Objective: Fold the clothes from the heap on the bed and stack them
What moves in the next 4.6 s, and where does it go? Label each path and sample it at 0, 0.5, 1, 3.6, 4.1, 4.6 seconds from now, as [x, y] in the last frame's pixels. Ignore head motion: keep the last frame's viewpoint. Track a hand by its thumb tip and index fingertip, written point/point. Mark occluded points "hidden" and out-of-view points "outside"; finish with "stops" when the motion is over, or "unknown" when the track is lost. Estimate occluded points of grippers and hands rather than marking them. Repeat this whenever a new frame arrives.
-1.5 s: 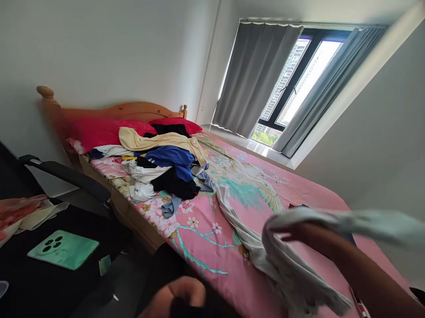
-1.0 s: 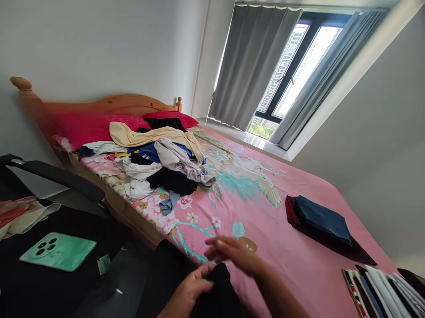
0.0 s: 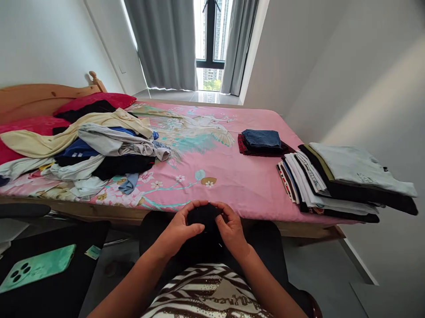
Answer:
black shorts: [205, 219] [208, 221] [204, 215] hidden hidden [227, 196]
left hand: [207, 225]/[207, 203] [199, 212]/[210, 196] [160, 188]/[166, 175] unknown
right hand: [216, 213]/[212, 204] [212, 210]/[207, 203] [251, 213]/[243, 203] unknown

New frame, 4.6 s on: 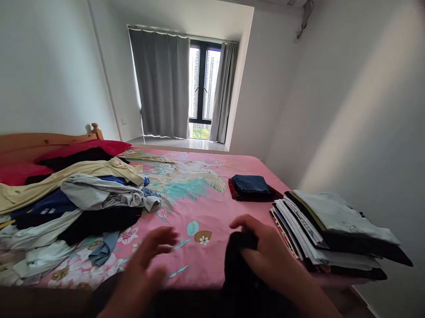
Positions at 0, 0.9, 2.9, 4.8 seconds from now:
black shorts: [240, 269] [212, 246] [201, 274] outside
right hand: [248, 248]/[233, 232] [257, 283]/[243, 262] [230, 268]/[223, 263] unknown

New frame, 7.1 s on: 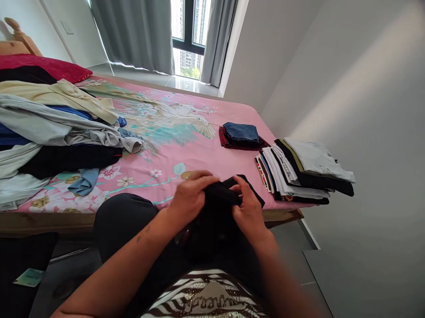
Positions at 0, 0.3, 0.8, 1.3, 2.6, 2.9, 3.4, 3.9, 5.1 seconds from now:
black shorts: [219, 212] [214, 199] [232, 206] [209, 171] [191, 170] [194, 171] stops
left hand: [197, 191]/[218, 179] [156, 172]/[175, 158] [178, 188]/[188, 182] [163, 122]/[175, 118] [164, 201]/[170, 194] [166, 204]/[171, 191] [168, 204]/[174, 198] [167, 195]/[174, 187] [165, 201]/[171, 195]
right hand: [239, 206]/[235, 177] [263, 204]/[261, 186] [292, 189]/[299, 172] [260, 130]/[253, 126] [228, 195]/[223, 188] [233, 192]/[230, 186] [237, 198]/[229, 192] [236, 192]/[230, 185] [236, 196]/[230, 190]

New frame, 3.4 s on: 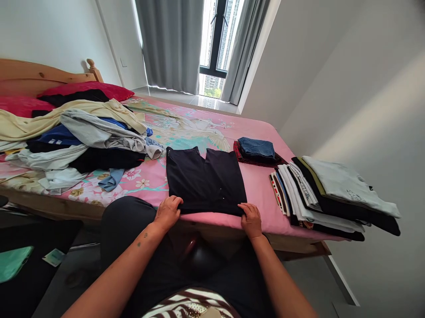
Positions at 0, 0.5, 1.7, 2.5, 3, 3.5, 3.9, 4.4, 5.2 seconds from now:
black shorts: [206, 181] [205, 178] [205, 180] [220, 163] [209, 110] [199, 184] [199, 196] [203, 190] [196, 184]
left hand: [176, 209]/[183, 204] [176, 200]/[184, 193] [174, 205]/[180, 200] [153, 44]/[155, 68] [161, 13]/[157, 38] [163, 203]/[169, 202] [164, 224]/[171, 221] [157, 198]/[164, 200] [194, 198]/[197, 194]
right hand: [246, 214]/[238, 206] [246, 207]/[240, 199] [245, 211]/[239, 203] [395, 44]/[374, 81] [296, 60]/[293, 77] [249, 210]/[238, 203] [245, 232]/[236, 222] [257, 215]/[250, 212] [201, 205]/[200, 196]

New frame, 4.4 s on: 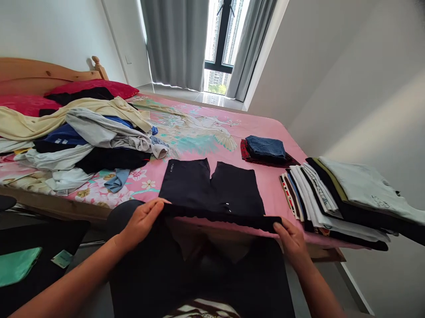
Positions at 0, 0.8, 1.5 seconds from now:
black shorts: [214, 194] [205, 187] [206, 188]
left hand: [165, 203]/[172, 204] [203, 202]/[206, 197] [205, 203]/[206, 197]
right hand: [273, 222]/[265, 218] [211, 209]/[209, 199] [212, 214]/[209, 201]

